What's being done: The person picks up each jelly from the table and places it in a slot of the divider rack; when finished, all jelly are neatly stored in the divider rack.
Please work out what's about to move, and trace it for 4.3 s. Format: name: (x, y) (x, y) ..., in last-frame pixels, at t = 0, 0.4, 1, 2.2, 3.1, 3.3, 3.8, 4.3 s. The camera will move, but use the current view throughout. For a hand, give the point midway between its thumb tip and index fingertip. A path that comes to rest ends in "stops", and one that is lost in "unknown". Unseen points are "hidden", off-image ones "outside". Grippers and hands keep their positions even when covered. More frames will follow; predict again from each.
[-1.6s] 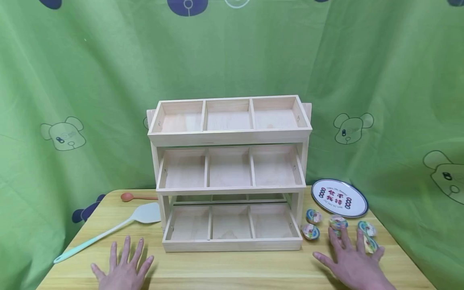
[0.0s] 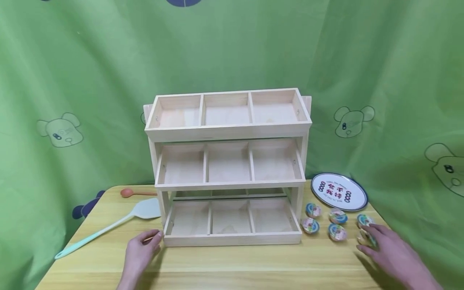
small jelly cup with colorful lid: (366, 239) (366, 239) (361, 236) (355, 236) (346, 240) (343, 241) (328, 243) (315, 244)
right hand: (368, 233) (368, 233) (366, 232) (358, 233) (347, 238) (343, 240) (329, 242) (316, 243)

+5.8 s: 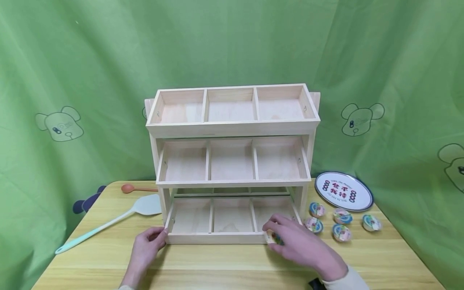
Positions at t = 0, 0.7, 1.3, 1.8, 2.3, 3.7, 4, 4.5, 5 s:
small jelly cup with colorful lid: (275, 236) (253, 229) (238, 223) (225, 217) (210, 215) (184, 211) (182, 212) (181, 212) (185, 213)
right hand: (275, 236) (258, 229) (241, 223) (231, 219) (217, 215) (193, 212) (192, 216) (192, 216) (193, 210)

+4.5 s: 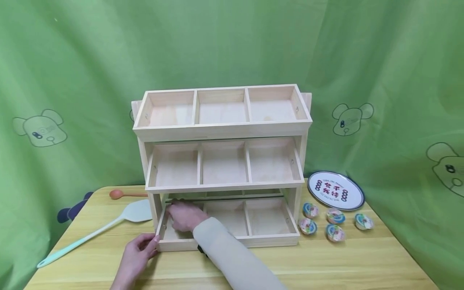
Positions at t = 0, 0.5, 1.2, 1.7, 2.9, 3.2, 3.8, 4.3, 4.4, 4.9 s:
right hand: (184, 221) (185, 215) (206, 217) (212, 223) (230, 230) (237, 231) (249, 231) (265, 229) (268, 229) (294, 221)

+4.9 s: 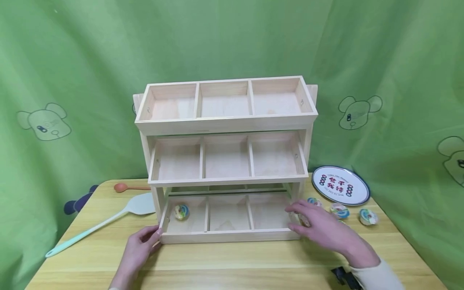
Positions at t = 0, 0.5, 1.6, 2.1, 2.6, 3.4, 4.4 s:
small jelly cup with colorful lid: hidden hidden (337, 226) (336, 227) (335, 228) (325, 230) (302, 226)
right hand: (297, 216) (318, 212) (340, 224) (341, 225) (340, 226) (328, 228) (306, 225)

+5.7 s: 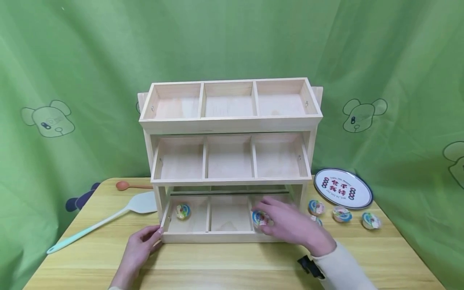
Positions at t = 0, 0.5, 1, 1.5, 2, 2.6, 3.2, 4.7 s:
small jelly cup with colorful lid: (260, 218) (244, 217) (231, 217) (215, 216) (202, 217) (190, 219) (188, 222) (191, 223)
right hand: (266, 218) (250, 217) (236, 218) (222, 217) (210, 218) (198, 219) (198, 222) (227, 221)

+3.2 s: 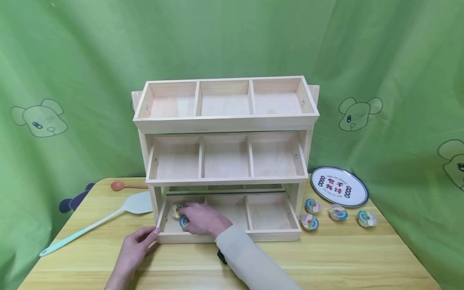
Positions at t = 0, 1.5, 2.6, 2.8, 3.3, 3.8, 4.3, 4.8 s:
right hand: (195, 222) (224, 220) (253, 221) (258, 223) (272, 223) (291, 222) (315, 218) (342, 215)

